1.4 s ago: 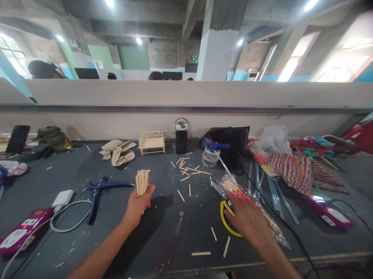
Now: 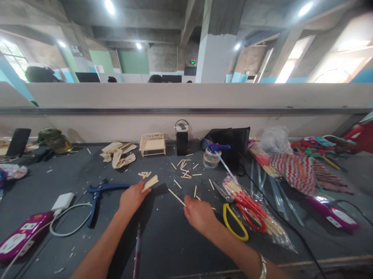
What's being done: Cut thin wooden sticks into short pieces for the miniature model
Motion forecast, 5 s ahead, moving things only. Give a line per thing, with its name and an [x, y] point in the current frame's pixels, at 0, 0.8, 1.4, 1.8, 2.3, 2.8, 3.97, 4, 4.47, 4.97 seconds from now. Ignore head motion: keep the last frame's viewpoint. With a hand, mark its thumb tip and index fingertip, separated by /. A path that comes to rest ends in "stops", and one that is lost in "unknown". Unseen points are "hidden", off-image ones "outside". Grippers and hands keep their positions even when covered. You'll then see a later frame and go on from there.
thin wooden stick: [178, 198] [177, 200] [176, 200] [176, 201] [177, 200] [177, 201] [180, 193] [180, 191] [164, 161] [149, 147]
left hand: [148, 187]/[143, 190] [155, 192]/[147, 188] [158, 192]/[152, 183] [149, 185]/[150, 191] [141, 181]/[143, 185] [144, 182]/[146, 180] [159, 189]/[159, 192] [160, 190]/[160, 192] [144, 157]/[144, 158] [141, 144]/[140, 143]
right hand: [188, 206]/[187, 205] [193, 203]/[190, 206] [191, 200]/[188, 202] [188, 199]/[185, 199] [190, 196]/[187, 197] [190, 202]/[189, 205] [193, 203]/[193, 205] [193, 201]/[193, 204] [167, 168]/[169, 167] [147, 155]/[149, 153]

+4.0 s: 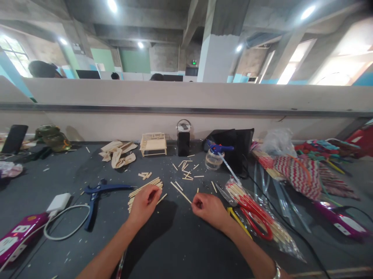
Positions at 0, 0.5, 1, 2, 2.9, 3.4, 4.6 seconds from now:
thin wooden stick: [182, 194] [165, 162] [150, 147] stops
left hand: [161, 192]/[160, 194] [145, 158]/[145, 158] [142, 143]/[140, 143] unknown
right hand: [195, 205]/[195, 207] [169, 170]/[171, 168] [147, 155]/[149, 153] [143, 152]/[142, 150] [144, 153]/[145, 151] [152, 154]/[151, 152] [150, 156]/[149, 153]

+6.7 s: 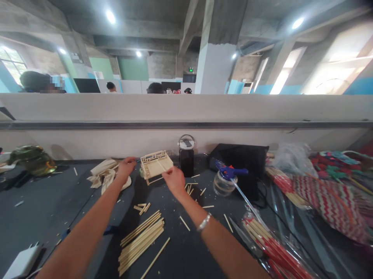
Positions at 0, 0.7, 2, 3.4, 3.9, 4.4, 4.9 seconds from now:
scissors with yellow and red handles: [258, 253] [258, 253] [268, 263] outside outside outside outside
thin wooden stick: [161, 166] [212, 277] outside outside [215, 261] [217, 267] [213, 254]
left hand: [138, 162]/[139, 159] outside outside outside [210, 270]/[210, 269] [213, 277]/outside [205, 259]/[208, 262]
right hand: [166, 174]/[165, 175] outside outside/[261, 252] outside outside outside outside

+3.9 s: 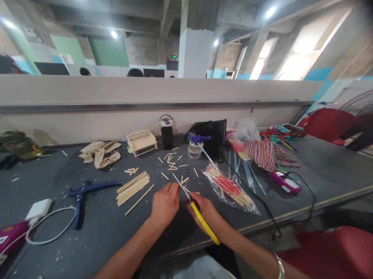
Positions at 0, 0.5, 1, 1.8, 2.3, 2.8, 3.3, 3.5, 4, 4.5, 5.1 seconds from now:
scissors with yellow and red handles: [196, 208] [196, 204] [193, 198] [196, 197] [194, 198] [192, 200] [186, 207] stops
thin wooden stick: [181, 184] [181, 186] [181, 185] [182, 182] [175, 180] [166, 178] [174, 181] [173, 186] [170, 187] [168, 191] [161, 169]
left hand: [176, 188]/[178, 190] [178, 190]/[181, 196] [176, 187]/[178, 190] [179, 187]/[182, 191] [186, 184]/[187, 188] [166, 167]/[167, 165] [174, 182]/[176, 182] [171, 188]/[176, 187] [168, 180]/[167, 184] [162, 177]/[164, 181] [145, 159]/[146, 161]

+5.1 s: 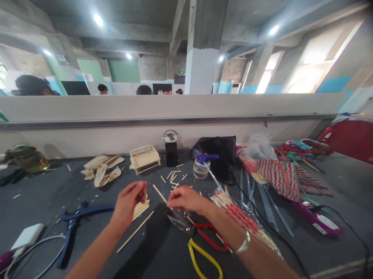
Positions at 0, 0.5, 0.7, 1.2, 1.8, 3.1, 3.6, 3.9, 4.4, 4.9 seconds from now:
thin wooden stick: [162, 196] hidden hidden hidden [137, 161] [134, 162] [134, 162] [136, 161] [149, 159] [158, 195]
left hand: [144, 183]/[146, 184] [123, 149]/[129, 155] [123, 147]/[131, 156] [127, 148]/[133, 156] [128, 151]/[132, 156] [127, 152]/[133, 156] [127, 152]/[132, 157] [127, 153]/[132, 157] [121, 153]/[122, 155] [156, 188]/[161, 187]
right hand: [167, 204]/[169, 207] [145, 166]/[146, 164] [141, 164]/[143, 160] [136, 163]/[138, 161] [137, 165]/[136, 165] [137, 167]/[135, 167] [138, 167]/[136, 167] [138, 165]/[139, 167] [149, 165]/[148, 167] [163, 208]/[165, 212]

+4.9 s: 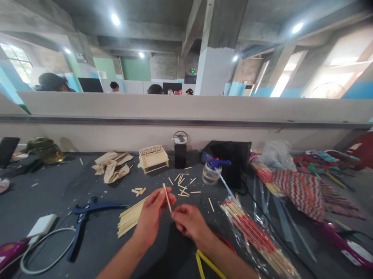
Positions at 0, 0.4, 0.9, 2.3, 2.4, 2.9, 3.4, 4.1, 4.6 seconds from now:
scissors with yellow and red handles: [209, 254] [206, 253] [216, 238] [194, 221] [194, 222] [194, 224] [193, 223] [199, 218] [196, 224]
thin wooden stick: [167, 198] [178, 225] [151, 223] [178, 214] [178, 215] [176, 212] [177, 211] [178, 206] [177, 211]
left hand: [166, 191]/[170, 190] [182, 221]/[185, 225] [158, 208]/[159, 209] [182, 216]/[183, 216] [182, 215]/[184, 216] [178, 215]/[183, 215] [179, 214]/[182, 216] [180, 210]/[182, 214] [178, 213]/[180, 213]
right hand: [172, 213]/[173, 216] [210, 259]/[202, 237] [209, 250]/[209, 229] [195, 221]/[182, 207] [196, 221]/[182, 208] [195, 225]/[184, 216] [192, 222]/[183, 210] [197, 216]/[190, 207] [196, 222]/[184, 213]

